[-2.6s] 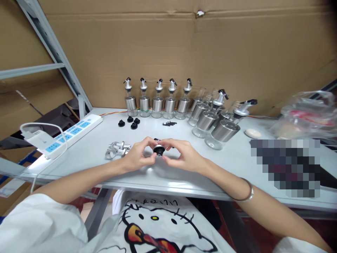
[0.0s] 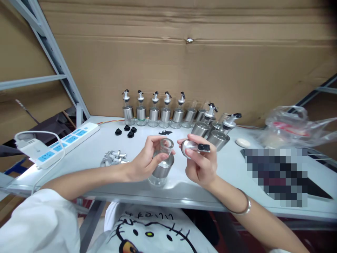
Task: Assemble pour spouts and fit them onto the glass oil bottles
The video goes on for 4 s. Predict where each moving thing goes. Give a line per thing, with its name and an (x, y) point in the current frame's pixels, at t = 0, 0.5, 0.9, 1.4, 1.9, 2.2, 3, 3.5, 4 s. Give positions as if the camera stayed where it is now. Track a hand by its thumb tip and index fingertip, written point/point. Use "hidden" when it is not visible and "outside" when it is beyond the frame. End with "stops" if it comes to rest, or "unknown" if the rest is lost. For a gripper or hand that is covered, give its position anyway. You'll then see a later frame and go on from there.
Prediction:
silver pour spout with black lever: (192, 148) (179, 139) (177, 143) (175, 141) (173, 132) (175, 132) (175, 132) (174, 132) (173, 134)
glass oil bottle with steel sleeve: (163, 165) (163, 168) (166, 172) (166, 170) stops
left hand: (167, 154)/(166, 142) (167, 165)/(166, 150) (172, 194)/(177, 171) (174, 195)/(175, 174) (175, 187)/(173, 171) (175, 186)/(173, 171) (174, 186)/(171, 172) (173, 178)/(171, 173) (173, 182)/(171, 174)
right hand: (188, 154)/(183, 152) (176, 160)/(185, 135) (170, 162)/(178, 140) (167, 165)/(173, 141) (170, 155)/(172, 133) (172, 152)/(174, 132) (173, 150)/(174, 133) (173, 144)/(171, 135) (172, 145)/(171, 136)

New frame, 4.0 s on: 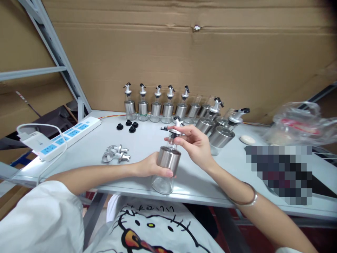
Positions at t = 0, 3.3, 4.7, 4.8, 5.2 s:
silver pour spout with black lever: (176, 128) (218, 92) stops
glass oil bottle with steel sleeve: (167, 162) (203, 108) stops
steel-sleeved glass bottle with spout: (205, 125) (207, 125) (204, 116) stops
left hand: (175, 177)/(173, 169) (202, 129)/(192, 107) (206, 124)/(200, 109) (210, 123)/(194, 106) (208, 121)/(202, 111)
right hand: (175, 140)/(175, 131) (224, 102)/(230, 105) (226, 105)/(225, 107) stops

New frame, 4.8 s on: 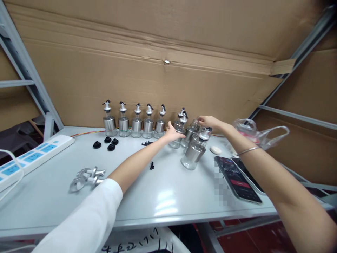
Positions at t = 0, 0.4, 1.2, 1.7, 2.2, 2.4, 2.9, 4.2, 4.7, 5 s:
steel-sleeved glass bottle with spout: (179, 132) (179, 132) (174, 128) (171, 127) stops
steel-sleeved glass bottle with spout: (195, 152) (195, 152) (195, 152) (186, 145) (175, 135) (176, 135) (175, 136) (174, 133) stops
glass oil bottle with steel sleeve: hidden hidden (200, 130) (201, 130) (200, 132) (203, 128) (226, 121) hidden (179, 139) (178, 140)
glass oil bottle with steel sleeve: hidden hidden (209, 137) (206, 137) (207, 139) (214, 134) (247, 139) (194, 153) stops
glass oil bottle with steel sleeve: hidden hidden hidden (198, 143) (198, 143) (198, 143) (198, 143) (198, 143) (191, 141) (190, 140)
left hand: (185, 138)/(171, 122) (184, 136)/(179, 127) (184, 128)/(183, 115) (192, 139)/(192, 129) (179, 130)/(180, 124) stops
right hand: (195, 122)/(195, 123) (196, 122)/(196, 123) (202, 122)/(201, 124) (197, 122)/(195, 124) (200, 122)/(199, 126) (210, 117)/(210, 121) (256, 100)/(249, 108) (213, 128)/(200, 131) (200, 126)/(190, 132) (209, 122)/(193, 126)

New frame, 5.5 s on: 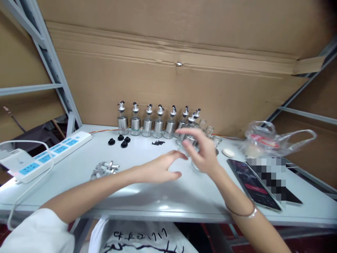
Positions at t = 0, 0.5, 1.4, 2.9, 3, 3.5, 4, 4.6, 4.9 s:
silver spout body: hidden hidden (129, 143) (152, 174) (153, 177) (151, 172) stops
small black spout cap: hidden hidden hidden hidden hidden (161, 162) (161, 162) (161, 162) (159, 153)
left hand: (180, 174)/(192, 159) (131, 153)/(133, 153) (130, 145)/(129, 145) (153, 184)/(156, 178) (154, 188)/(157, 180) (153, 189)/(157, 178) (154, 186)/(157, 176) stops
right hand: (185, 140)/(177, 132) (144, 223)/(141, 186) (144, 219)/(140, 188) (159, 189)/(154, 170) (158, 187)/(153, 171) (158, 189)/(151, 174) unknown

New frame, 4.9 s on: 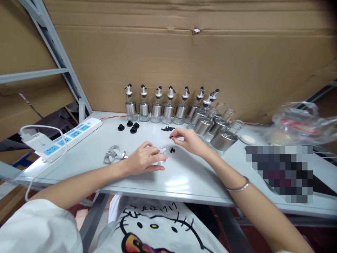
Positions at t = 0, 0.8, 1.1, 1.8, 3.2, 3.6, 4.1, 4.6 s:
silver spout body: (161, 156) (159, 152) (159, 152) (160, 153) (162, 152) (160, 153) (168, 138) (166, 139)
small black spout cap: (170, 138) (164, 144) (164, 145) hidden (165, 149) (162, 144) hidden hidden
left hand: (164, 168)/(166, 159) (162, 166)/(165, 155) (163, 166)/(165, 155) (163, 165)/(165, 155) (163, 167)/(165, 160) (162, 167)/(161, 154) (134, 128)/(137, 124) (133, 131)/(134, 133)
right hand: (174, 138)/(170, 139) (167, 145)/(165, 142) (172, 146)/(163, 145) (171, 150)/(161, 145) (165, 152)/(169, 141) (163, 148)/(164, 141) (170, 136)/(171, 135) (168, 136)/(168, 136)

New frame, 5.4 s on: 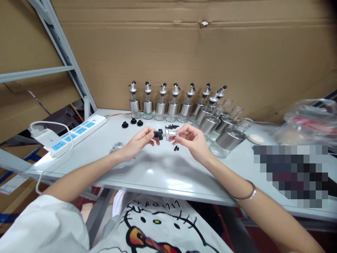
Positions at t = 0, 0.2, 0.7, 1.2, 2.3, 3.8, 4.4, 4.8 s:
silver spout body: (171, 134) (169, 138) (168, 138) (166, 143) (164, 145) (162, 147) (163, 143) (167, 139)
black ribbed stopper: (158, 134) (158, 138) (161, 137) (159, 142) (161, 145) (158, 146) (160, 142) (165, 140)
left hand: (155, 132)/(155, 136) (157, 134)/(154, 138) (160, 139)/(156, 135) (161, 145)/(160, 140) (162, 146)/(160, 145) (163, 149)/(157, 149) (160, 144)/(161, 142) (161, 143)/(160, 141)
right hand: (173, 137)/(180, 135) (170, 141)/(179, 140) (169, 142)/(171, 147) (168, 145)/(168, 146) (166, 147)/(167, 150) (164, 147)/(166, 154) (165, 141)/(168, 141) (168, 139)/(166, 137)

